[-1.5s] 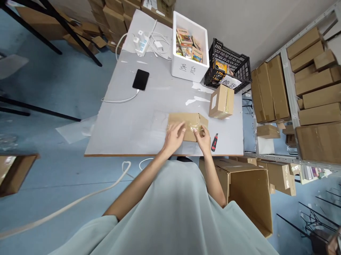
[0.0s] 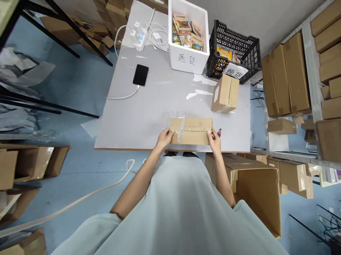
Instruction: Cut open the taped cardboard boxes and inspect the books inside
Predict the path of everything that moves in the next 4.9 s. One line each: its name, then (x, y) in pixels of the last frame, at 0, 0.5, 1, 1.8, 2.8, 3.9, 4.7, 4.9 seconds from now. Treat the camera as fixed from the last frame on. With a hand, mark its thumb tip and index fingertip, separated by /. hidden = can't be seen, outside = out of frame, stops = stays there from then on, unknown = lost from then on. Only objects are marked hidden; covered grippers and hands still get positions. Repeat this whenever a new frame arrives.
long taped cardboard box: (191, 131) (169, 127) (179, 126) (176, 122) (190, 125) (177, 124) stops
small cardboard box with white label: (225, 94) (225, 94) (225, 94) (225, 94) (225, 94) (226, 93) (235, 92) (235, 92)
left hand: (174, 128)/(174, 131) (151, 126)/(150, 125) (148, 120)/(152, 124) (160, 118)/(160, 117) (176, 125)/(177, 123) (220, 104)/(212, 99) (228, 105)/(220, 97) (206, 106)/(199, 97)
right hand: (209, 131)/(208, 127) (188, 126)/(187, 125) (202, 125)/(200, 129) (189, 125)/(188, 124) (208, 131)/(212, 128) (230, 102)/(229, 105) (232, 111)/(236, 114) (217, 130)/(223, 129)

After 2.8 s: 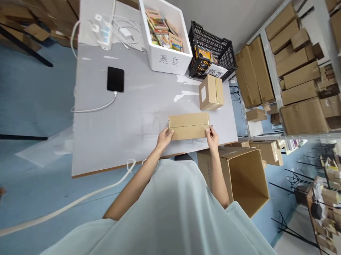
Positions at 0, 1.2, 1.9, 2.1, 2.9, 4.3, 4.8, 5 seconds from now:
long taped cardboard box: (189, 127) (175, 128) (175, 128) (175, 128) (174, 129) (174, 129) (179, 128) (178, 129)
small cardboard box with white label: (212, 94) (212, 92) (219, 90) stops
red and black utility knife: (211, 130) (211, 130) (211, 130) (212, 132) (187, 119) (200, 124) (207, 124) (204, 130)
left hand: (174, 129)/(173, 127) (209, 103)/(200, 98) (216, 103)/(207, 96) (199, 107)/(190, 99) (163, 137)/(155, 123) (164, 136)/(157, 123) (170, 134)/(157, 124) (168, 135)/(153, 125)
right hand: (207, 129)/(208, 125) (218, 100)/(216, 103) (219, 107)/(222, 110) (208, 127)/(213, 125) (186, 120)/(188, 124) (188, 127)/(190, 129) (199, 128)/(201, 128) (199, 128)/(200, 133)

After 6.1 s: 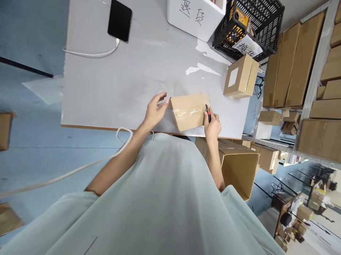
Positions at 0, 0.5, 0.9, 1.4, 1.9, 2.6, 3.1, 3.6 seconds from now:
red and black utility knife: (208, 114) (192, 124) (181, 122) (176, 119) (176, 126) (214, 126) (212, 116) (210, 115)
left hand: (170, 103)/(167, 94) (176, 104)/(176, 98) (175, 104)/(176, 99) (175, 105)/(176, 101) (176, 103)/(176, 100) (208, 114)/(210, 109) stops
right hand: (206, 112)/(208, 108) (188, 120)/(190, 114) (178, 121)/(178, 114) (179, 126)/(176, 116) (181, 138)/(178, 130) (214, 118)/(213, 118) (211, 117)/(208, 111) (210, 116)/(209, 110)

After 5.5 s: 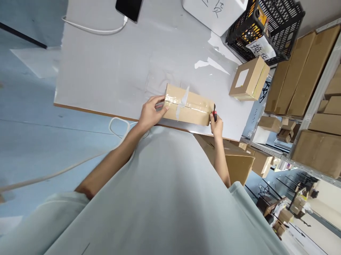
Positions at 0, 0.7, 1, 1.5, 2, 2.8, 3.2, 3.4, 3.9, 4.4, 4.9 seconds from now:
long taped cardboard box: (189, 106) (186, 105) (186, 105) (186, 106) (188, 108) (175, 104) (198, 106) (197, 112) (197, 113) (197, 112) (197, 115)
red and black utility knife: (215, 114) (176, 105) (176, 105) (202, 111) (222, 117) (202, 122) (224, 116) (214, 114) (197, 119) (187, 118) (186, 121)
left hand: (170, 107)/(168, 98) (169, 109)/(170, 94) (170, 109)/(170, 94) (170, 107)/(169, 96) (172, 107)/(165, 95) (149, 96)/(139, 91) (170, 109)/(172, 103) (171, 100)/(174, 96) (185, 100)/(187, 96) (186, 99)/(186, 97) (186, 103)/(188, 100)
right hand: (213, 111)/(211, 115) (174, 108)/(176, 105) (177, 107)/(176, 104) (198, 110)/(194, 110) (215, 117)/(213, 116) (205, 115)/(201, 119) (222, 115)/(218, 113) (216, 117)/(214, 111) (196, 119)/(196, 112) (184, 120)/(185, 111) (185, 125)/(185, 120)

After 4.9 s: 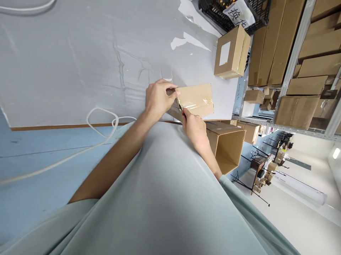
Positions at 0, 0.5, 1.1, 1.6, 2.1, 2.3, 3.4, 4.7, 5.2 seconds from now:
long taped cardboard box: (192, 102) (194, 102) (197, 100) (190, 101) (188, 102) (187, 102) (186, 103) (187, 105) (157, 101)
red and black utility knife: (183, 111) (184, 112) (224, 106) (216, 108) (213, 108) (213, 106) (213, 108) (210, 106) (207, 107)
left hand: (177, 92)/(179, 89) (178, 91)/(179, 88) (204, 98)/(203, 91) (206, 101)/(202, 102) (205, 103)/(203, 100) (205, 102)/(203, 100) (207, 104)/(203, 102) (187, 103)/(177, 86) (137, 97)/(110, 84)
right hand: (183, 115)/(180, 110) (185, 121)/(182, 116) (217, 106)/(212, 105) (209, 109)/(203, 106) (205, 108)/(203, 104) (207, 109)/(204, 106) (206, 108)/(205, 107) (206, 108)/(208, 106) (190, 95)/(184, 100)

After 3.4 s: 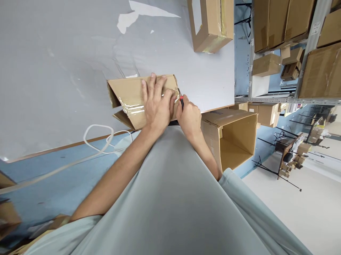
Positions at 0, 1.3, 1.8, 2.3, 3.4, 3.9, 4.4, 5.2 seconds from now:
long taped cardboard box: (144, 101) (138, 99) (93, 108) (106, 84) (138, 86) (143, 81) (144, 80) (121, 105)
red and black utility knife: (181, 101) (197, 94) (192, 97) stops
left hand: (174, 96)/(176, 93) (144, 102)/(120, 82) (71, 110)/(36, 101) (88, 78)/(100, 81) (142, 102)/(146, 97) (158, 89)/(153, 84) (157, 84)/(156, 80) (76, 102)/(100, 100)
right hand: (178, 102)/(181, 99) (195, 98)/(198, 93) (160, 87)/(158, 95) unknown

